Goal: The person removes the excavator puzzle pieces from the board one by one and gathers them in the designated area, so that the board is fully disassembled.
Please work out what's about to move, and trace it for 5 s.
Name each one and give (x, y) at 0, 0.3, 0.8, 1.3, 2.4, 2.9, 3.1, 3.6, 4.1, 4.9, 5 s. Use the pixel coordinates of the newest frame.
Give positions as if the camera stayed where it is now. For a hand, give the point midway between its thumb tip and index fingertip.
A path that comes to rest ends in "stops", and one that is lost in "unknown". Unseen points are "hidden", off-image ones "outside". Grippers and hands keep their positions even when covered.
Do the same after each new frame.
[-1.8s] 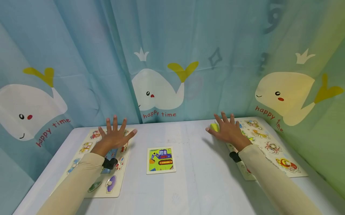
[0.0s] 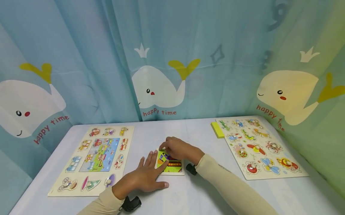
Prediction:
green jigsaw corner piece with excavator arm: (162, 153) (162, 153) (162, 153) (161, 152) (188, 142) stops
right hand: (170, 151) (169, 151) (168, 153) (167, 150) (194, 139) (195, 140) (195, 141) (190, 138) (174, 149) stops

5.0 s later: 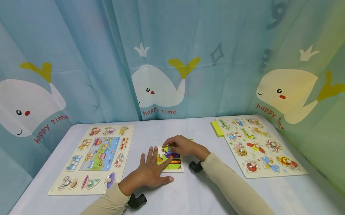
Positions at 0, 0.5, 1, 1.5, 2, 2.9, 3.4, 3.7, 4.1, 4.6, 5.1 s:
green and blue jigsaw edge piece with cab window: (168, 149) (177, 145) (190, 139) (198, 142) (199, 142) hidden hidden hidden (200, 142) stops
right hand: (173, 149) (184, 142) (198, 136) (205, 138) (205, 140) (190, 143) (182, 147) (181, 149) (181, 151) (179, 150) (179, 148)

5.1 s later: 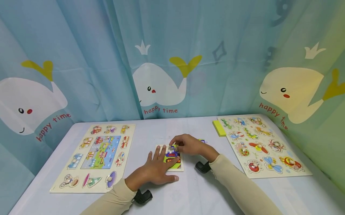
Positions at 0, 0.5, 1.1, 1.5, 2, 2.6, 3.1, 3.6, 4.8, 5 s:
green jigsaw corner piece with cab rear: (174, 148) (184, 143) (201, 138) (209, 140) (211, 142) stops
right hand: (180, 148) (190, 141) (207, 135) (216, 137) (218, 140) (214, 136) (201, 136) (184, 142) (167, 154) (167, 154)

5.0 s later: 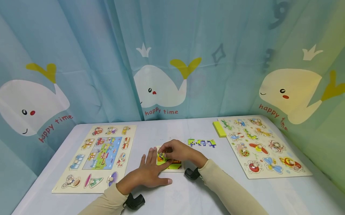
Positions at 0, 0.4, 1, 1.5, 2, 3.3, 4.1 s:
green jigsaw edge piece with orange bucket: (162, 156) (167, 150) (188, 146) (192, 149) (192, 150) hidden hidden
right hand: (168, 155) (174, 147) (195, 144) (200, 146) (200, 149) (182, 148) (177, 150)

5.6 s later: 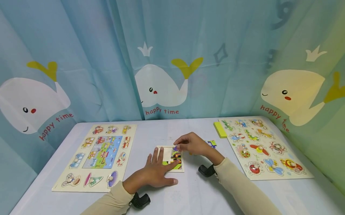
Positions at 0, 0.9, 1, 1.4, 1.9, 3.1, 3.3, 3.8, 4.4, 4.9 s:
purple and red jigsaw piece with excavator body: (176, 152) (201, 150) (203, 152) stops
right hand: (183, 146) (208, 145) (209, 147) (211, 147) (206, 144) (185, 154) (185, 154) (184, 154) (184, 155) (186, 149)

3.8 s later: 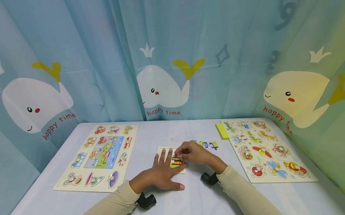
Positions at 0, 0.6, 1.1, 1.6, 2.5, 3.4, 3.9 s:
jigsaw edge piece with excavator rear and track: (178, 158) (178, 157) (180, 153) (190, 148) (212, 151) (216, 154) (216, 155)
right hand: (185, 156) (185, 156) (187, 150) (197, 145) (219, 148) (222, 152) (220, 147)

